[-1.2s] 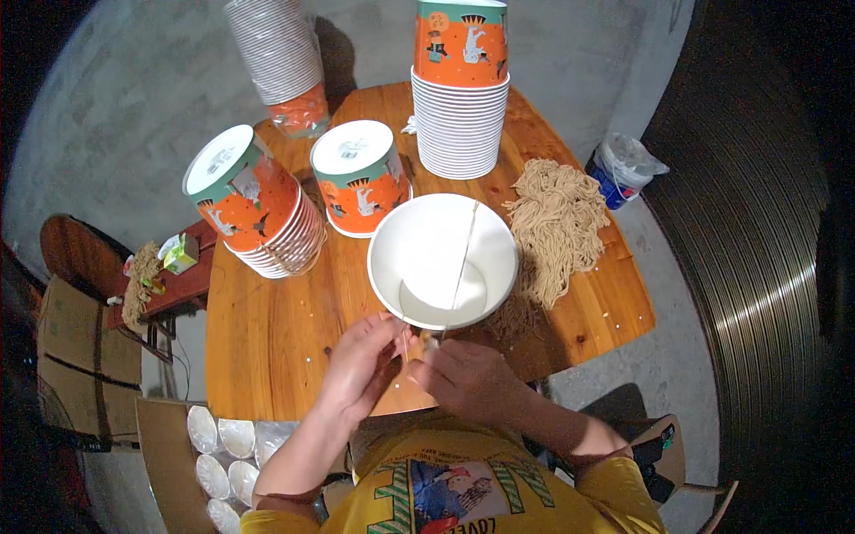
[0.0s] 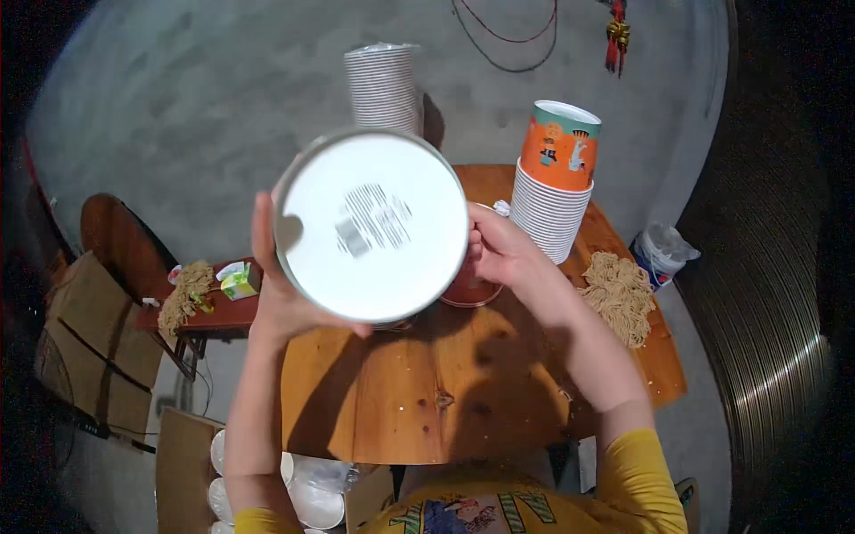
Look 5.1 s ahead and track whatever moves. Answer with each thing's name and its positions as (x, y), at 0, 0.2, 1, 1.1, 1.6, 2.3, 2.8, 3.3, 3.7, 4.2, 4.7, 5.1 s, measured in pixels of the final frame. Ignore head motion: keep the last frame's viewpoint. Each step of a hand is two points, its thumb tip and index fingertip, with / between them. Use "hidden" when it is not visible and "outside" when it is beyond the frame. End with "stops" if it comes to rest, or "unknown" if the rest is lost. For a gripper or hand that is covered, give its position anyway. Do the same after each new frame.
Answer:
orange paper bucket with twine handle: (371, 227) (351, 187) (357, 212) (358, 213) (359, 230) (361, 238) stops
orange paper bucket: (472, 278) (472, 278) (472, 278) (472, 278) (472, 278) (463, 255) (469, 249) (495, 251) (535, 271) (596, 286) (518, 314) (484, 333)
orange paper bucket: hidden hidden hidden hidden hidden hidden hidden (479, 265) (510, 269) (493, 238) (487, 233) (495, 236)
left hand: (372, 334)/(258, 193) (347, 238)/(252, 143) (361, 222)/(299, 165) (361, 224)/(298, 168) (351, 235)/(299, 187) (349, 245)/(302, 205) (406, 316)/(395, 303) (454, 278)/(460, 285) (480, 265)/(476, 277) (457, 235)/(448, 234) (473, 254)/(474, 243) (478, 256)/(484, 238)
right hand: (449, 198)/(457, 211) (429, 189)/(430, 198) (423, 192)/(413, 181) (419, 198)/(411, 188) (400, 217)/(402, 205) (442, 229)/(443, 210) (479, 239)/(485, 233) (531, 242)/(532, 230) (581, 279)/(580, 278) (641, 317)/(635, 314) (568, 361)/(568, 352) (535, 374)/(528, 369)

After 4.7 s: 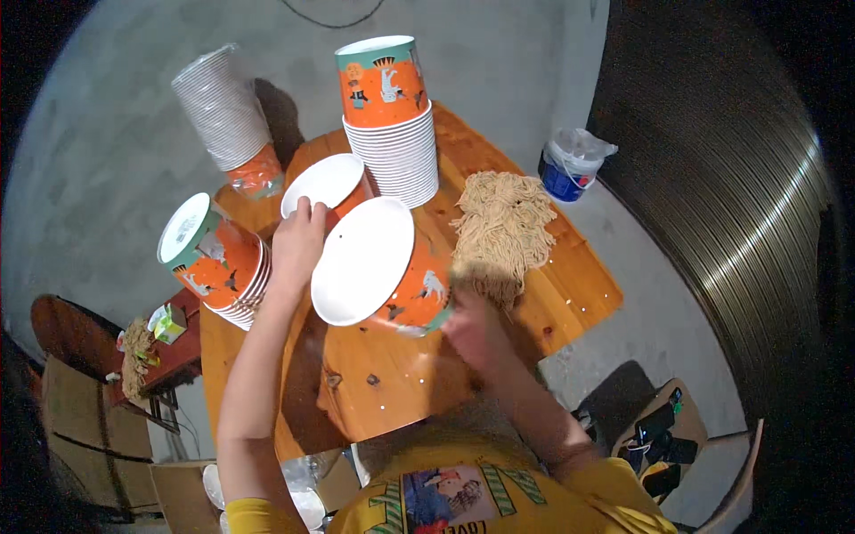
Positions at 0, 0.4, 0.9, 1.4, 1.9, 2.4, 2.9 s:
orange paper bucket: (385, 270) (364, 298) (352, 303) (348, 295) stops
piece of tan twine: hidden hidden hidden hidden (433, 324) (419, 360) (389, 392)
left hand: (318, 225)/(316, 214) (317, 227)/(318, 207) (313, 273)/(328, 265) (316, 260)/(328, 256) (427, 343)/(424, 322) (394, 379)/(392, 389) (384, 389)/(387, 398)
right hand: (451, 305)/(448, 295) (427, 326)/(419, 322) (426, 335)/(425, 336) (452, 280)/(450, 276) (435, 326)/(440, 313) (452, 348)/(452, 335) (396, 392)/(401, 386)

